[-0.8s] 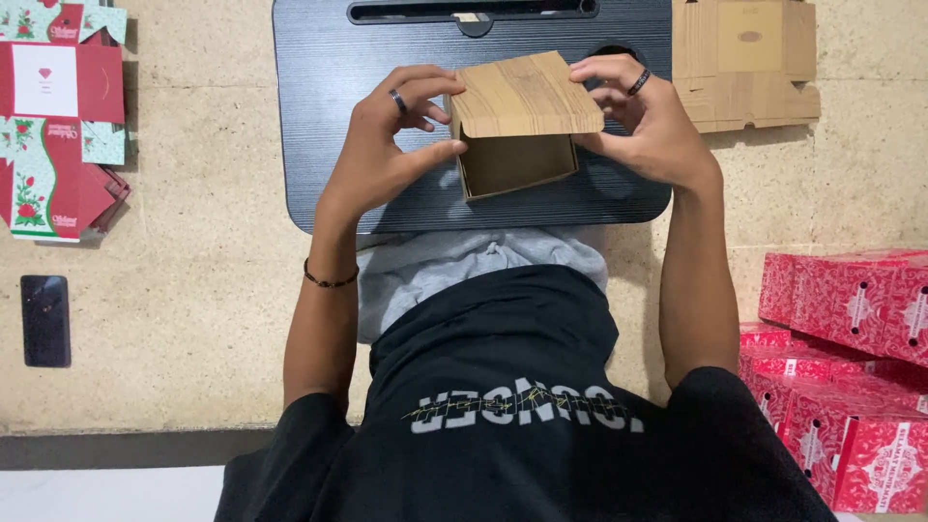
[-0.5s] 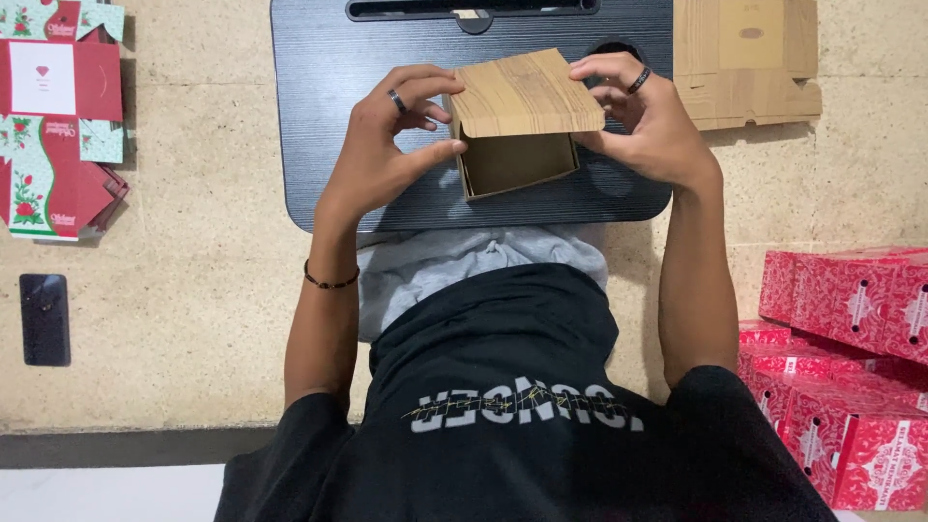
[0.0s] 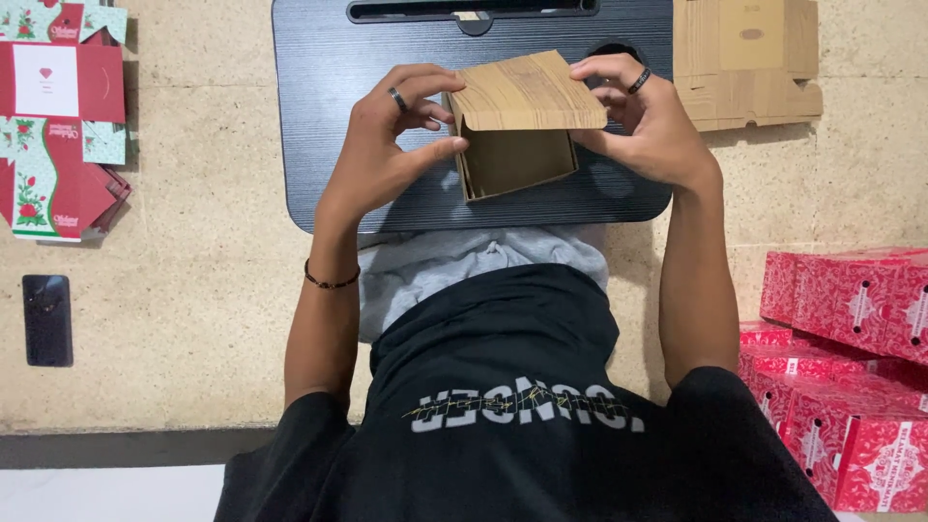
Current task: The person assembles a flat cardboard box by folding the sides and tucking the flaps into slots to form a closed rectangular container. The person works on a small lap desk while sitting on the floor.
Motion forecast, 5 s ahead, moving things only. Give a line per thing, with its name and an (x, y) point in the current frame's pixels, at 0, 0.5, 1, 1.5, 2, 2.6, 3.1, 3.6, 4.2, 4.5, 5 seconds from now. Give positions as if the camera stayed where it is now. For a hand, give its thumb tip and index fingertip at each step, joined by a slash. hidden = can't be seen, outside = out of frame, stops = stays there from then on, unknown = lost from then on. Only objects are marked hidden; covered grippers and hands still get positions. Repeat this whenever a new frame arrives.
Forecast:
left hand: (466, 139)/(463, 87) (460, 143)/(459, 89) (458, 152)/(455, 97) (446, 170)/(465, 126) (483, 184)/(476, 130) (475, 172)/(478, 138) (480, 169)/(453, 98) (487, 155)/(439, 87) (475, 163)/(443, 70) (466, 156)/(442, 87) (468, 150)/(474, 128)
right hand: (571, 132)/(572, 79) (569, 133)/(568, 78) (566, 136)/(566, 79) (581, 142)/(563, 102) (554, 173)/(552, 116) (551, 162)/(550, 128) (539, 163)/(560, 94) (532, 148)/(568, 89) (521, 177)/(560, 80) (557, 157)/(591, 72) (562, 137)/(568, 115)

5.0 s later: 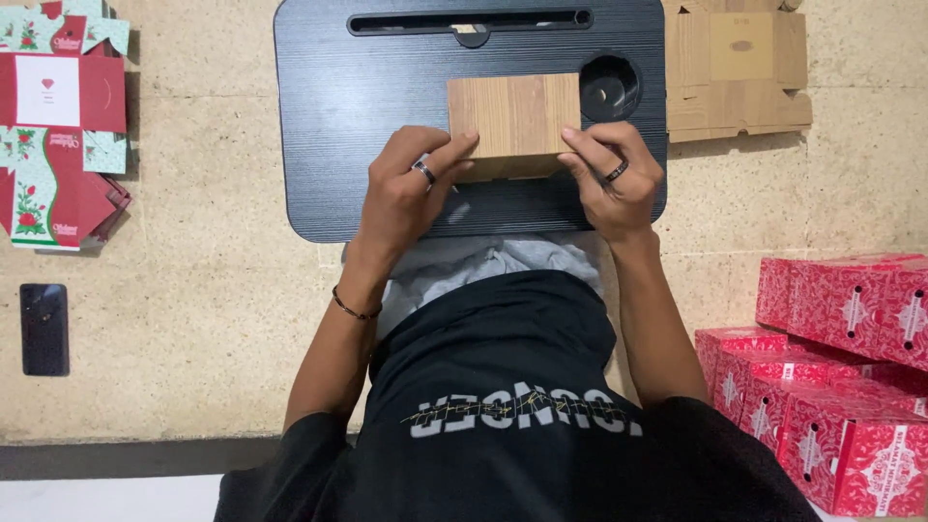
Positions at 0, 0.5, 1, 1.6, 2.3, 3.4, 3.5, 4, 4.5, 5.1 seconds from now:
wood-grain cardboard box: (513, 126) (516, 132) (505, 149) (502, 125) (493, 136) (517, 145) (518, 154) (513, 180) (511, 152) (506, 110)
left hand: (466, 160)/(472, 138) (437, 95)/(446, 61) (456, 99)/(462, 106) (459, 145)/(464, 134) (435, 83)/(446, 94) (470, 164)/(453, 97) (464, 154)/(457, 113) (460, 142)/(475, 132) (493, 201)/(463, 104) (477, 177)/(440, 106)
right hand: (557, 147)/(563, 126) (595, 86)/(581, 64) (553, 108)/(542, 110) (553, 132)/(548, 124) (522, 70)/(511, 81) (584, 131)/(581, 90) (575, 139)/(568, 103) (559, 142)/(544, 137) (528, 196)/(556, 96) (502, 176)/(528, 121)

